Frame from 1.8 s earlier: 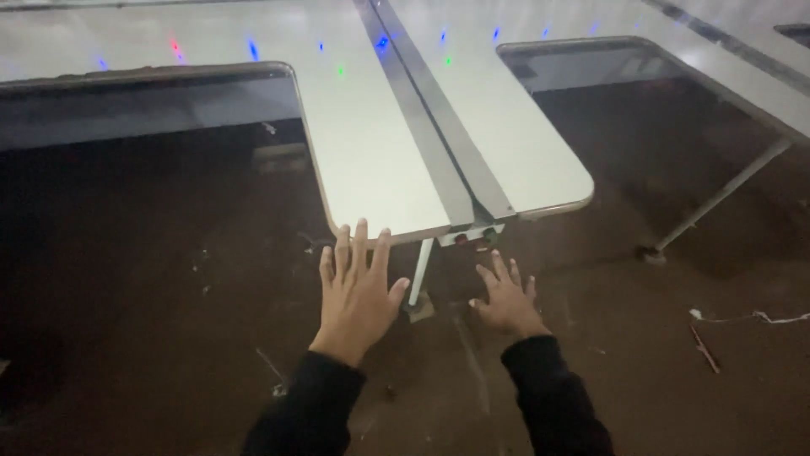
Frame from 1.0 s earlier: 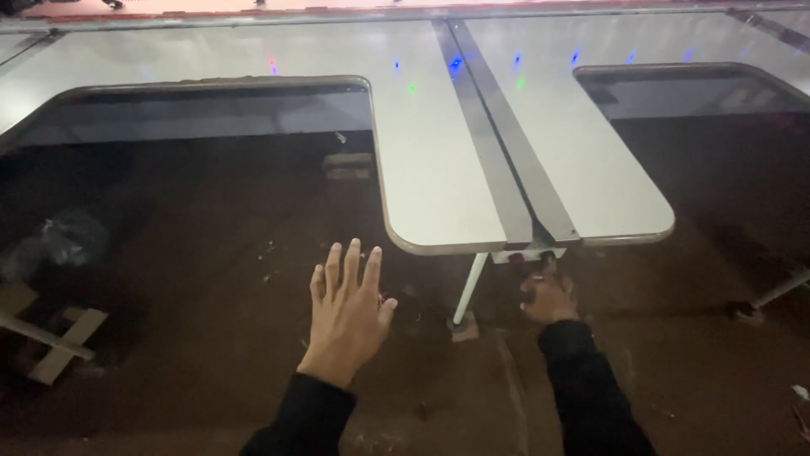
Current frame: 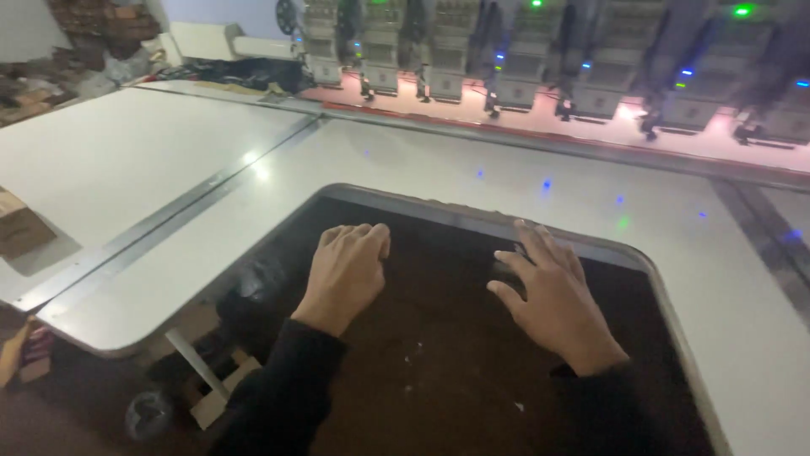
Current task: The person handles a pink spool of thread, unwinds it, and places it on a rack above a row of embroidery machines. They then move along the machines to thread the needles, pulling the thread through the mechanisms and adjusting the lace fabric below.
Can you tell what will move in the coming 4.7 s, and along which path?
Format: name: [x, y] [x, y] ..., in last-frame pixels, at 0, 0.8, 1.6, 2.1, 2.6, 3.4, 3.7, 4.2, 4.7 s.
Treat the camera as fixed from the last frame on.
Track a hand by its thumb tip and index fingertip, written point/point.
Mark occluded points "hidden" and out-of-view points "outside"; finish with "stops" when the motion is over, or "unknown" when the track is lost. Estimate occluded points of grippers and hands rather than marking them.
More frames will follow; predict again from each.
left hand: [370, 258]/[379, 259] [375, 117]/[374, 119] [377, 112]/[376, 115] [395, 111]/[395, 108] [398, 111]/[398, 112] [396, 109]/[398, 112] stops
right hand: [488, 279]/[492, 254] [419, 131]/[418, 122] [407, 128]/[410, 123] [424, 129]/[429, 127] [421, 125]/[422, 128] [431, 128]/[432, 130] [436, 121]/[436, 124] [427, 129]/[427, 132] [437, 130]/[438, 132]

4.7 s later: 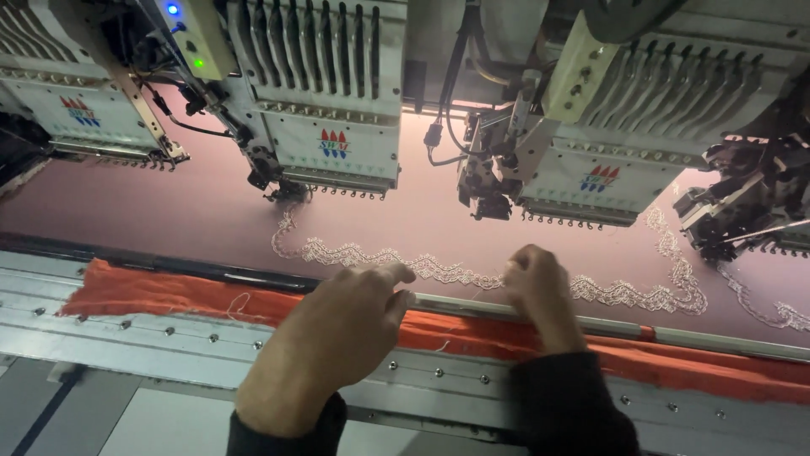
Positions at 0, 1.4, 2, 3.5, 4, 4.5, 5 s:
thin pink thread: [509, 263] [488, 273] [522, 271] [509, 282] [503, 287] [505, 264] [487, 262]
left hand: [403, 294]/[415, 284] [401, 291]/[413, 304] [482, 273]/[488, 270] [498, 279]/[493, 278] [487, 297]/[489, 295] [492, 256]/[500, 255] [482, 262]/[486, 262]
right hand: [506, 269]/[504, 268] [493, 276]/[484, 280] [524, 278]/[520, 271] [515, 293]/[509, 279] [513, 293]/[509, 278] [516, 274]/[510, 254] [496, 260]/[494, 245]

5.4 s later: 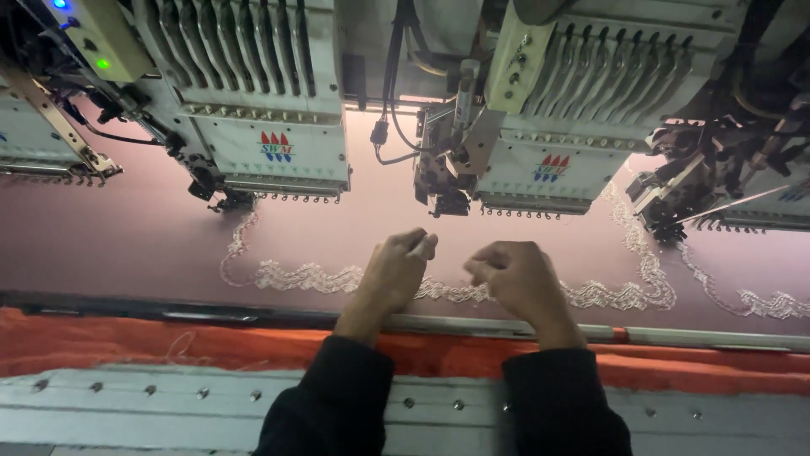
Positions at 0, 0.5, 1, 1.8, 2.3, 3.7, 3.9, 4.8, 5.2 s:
thin pink thread: [449, 257] [498, 242] [501, 250] [516, 254] [476, 229] hidden hidden hidden hidden
left hand: [436, 241]/[441, 254] [472, 258]/[471, 265] [481, 244]/[480, 252] [497, 269]/[512, 269] [452, 232]/[465, 240] [490, 274]/[492, 255] [491, 326]/[499, 315] [443, 312]/[447, 274] [321, 288]/[331, 264]
right hand: [472, 267]/[469, 259] [514, 226]/[524, 218] [524, 235]/[525, 238] [525, 202]/[530, 224] [513, 236]/[516, 237] [539, 242]/[547, 221] [576, 250]/[556, 253] [469, 311]/[453, 298] [439, 279]/[431, 272]

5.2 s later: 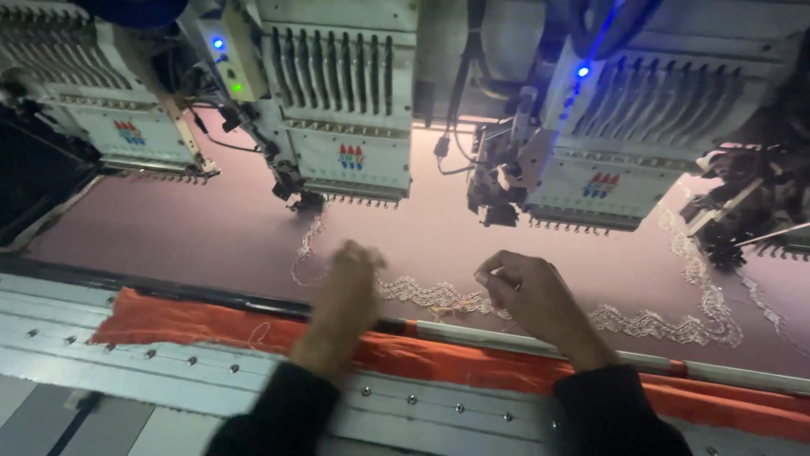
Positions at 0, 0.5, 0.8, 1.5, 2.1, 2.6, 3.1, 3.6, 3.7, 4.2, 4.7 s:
left hand: [371, 286]/[381, 266] [326, 248]/[314, 248] [317, 245]/[315, 245] [313, 246]/[320, 241] [329, 262]/[325, 252] [312, 243]/[317, 238] [317, 252]/[317, 253] [311, 248]/[315, 256] [310, 253]/[314, 260] [284, 270]/[290, 280] [286, 249]/[303, 240]
right hand: [482, 284]/[475, 278] [342, 286]/[333, 279] [346, 281]/[338, 277] [350, 282]/[343, 278] [346, 283]/[339, 278] [345, 287]/[338, 284] [342, 286]/[335, 282] [344, 285]/[337, 283] [344, 287]/[337, 284] [352, 285]/[341, 284] [354, 285]/[344, 282]

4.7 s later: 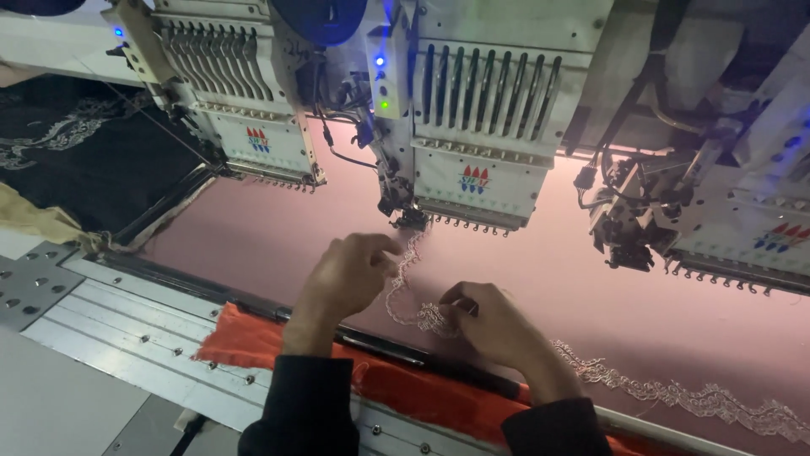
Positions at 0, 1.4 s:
left hand: [390, 268]/[404, 259] [421, 287]/[416, 279]
right hand: [449, 311]/[437, 306] [432, 296]/[424, 305]

